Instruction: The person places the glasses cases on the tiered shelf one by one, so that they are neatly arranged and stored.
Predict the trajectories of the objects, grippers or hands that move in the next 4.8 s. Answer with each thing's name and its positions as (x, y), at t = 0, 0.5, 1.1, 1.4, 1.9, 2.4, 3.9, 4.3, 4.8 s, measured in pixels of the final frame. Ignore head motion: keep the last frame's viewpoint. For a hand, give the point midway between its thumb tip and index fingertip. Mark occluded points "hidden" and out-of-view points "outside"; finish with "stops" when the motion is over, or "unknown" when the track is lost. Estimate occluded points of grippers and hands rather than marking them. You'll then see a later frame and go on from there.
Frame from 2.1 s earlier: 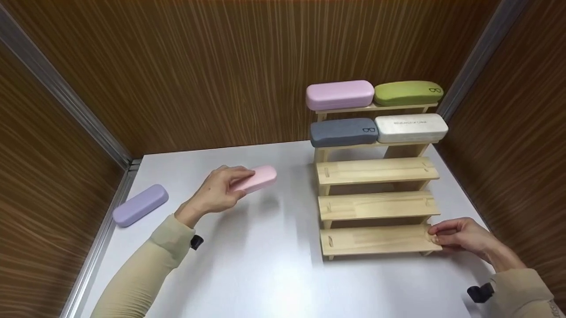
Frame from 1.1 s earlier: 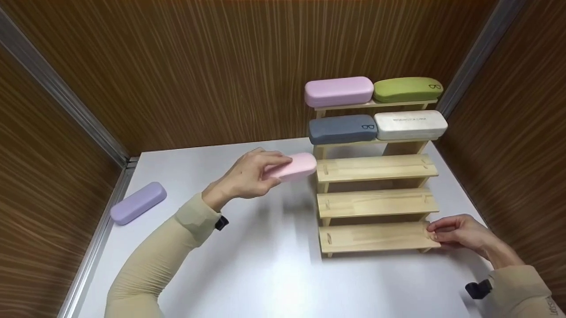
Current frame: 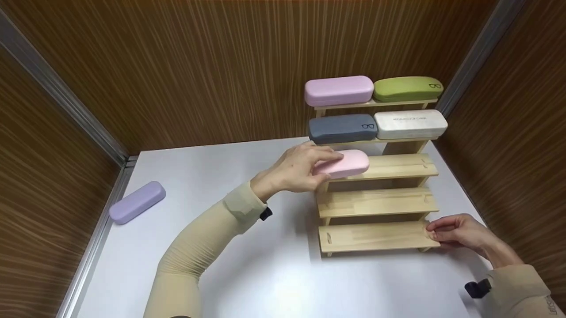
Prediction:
light pink glasses case: (338, 164) (362, 165) (390, 167) (399, 164) (408, 161) stops
left hand: (340, 165) (365, 166) (391, 167) (400, 164) (411, 161) (417, 164) (399, 162) (388, 165) (359, 177)

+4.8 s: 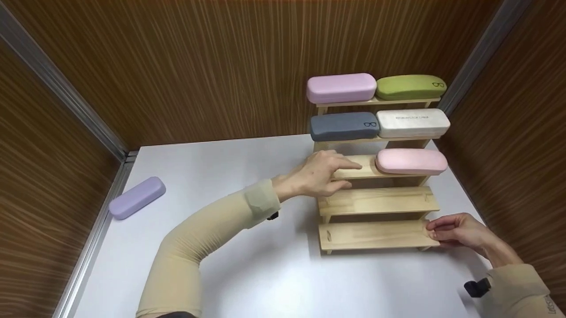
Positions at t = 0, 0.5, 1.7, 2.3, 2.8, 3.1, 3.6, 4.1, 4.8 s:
left hand: (361, 175) (333, 182) (246, 176) (208, 177) (181, 183) (172, 188) (154, 192) (149, 193) (145, 194)

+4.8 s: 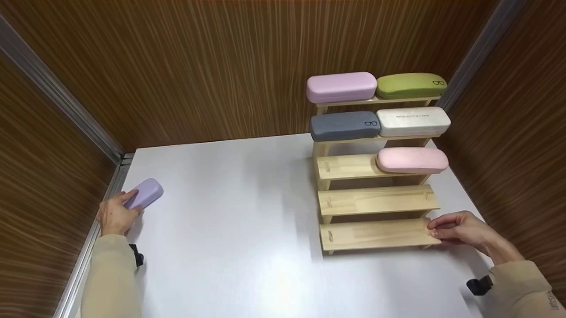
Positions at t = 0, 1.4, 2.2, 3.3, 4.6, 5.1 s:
lavender glasses case: (138, 198) (164, 189) (192, 178) (247, 171) (323, 166) (343, 165)
left hand: (143, 197) (168, 186) (197, 177) (252, 170) (327, 165) (348, 163)

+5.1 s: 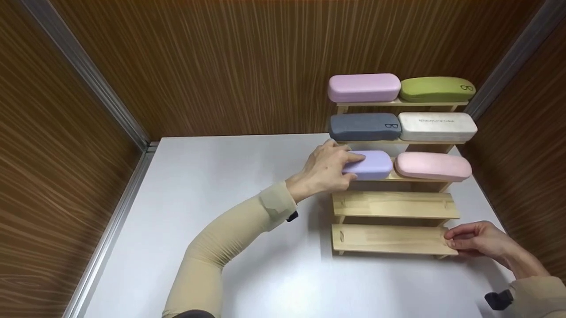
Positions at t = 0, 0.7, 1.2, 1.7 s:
left hand: (365, 165) (371, 164) (366, 164) (334, 169)
right hand: (449, 238) (448, 240) (454, 246) (439, 247)

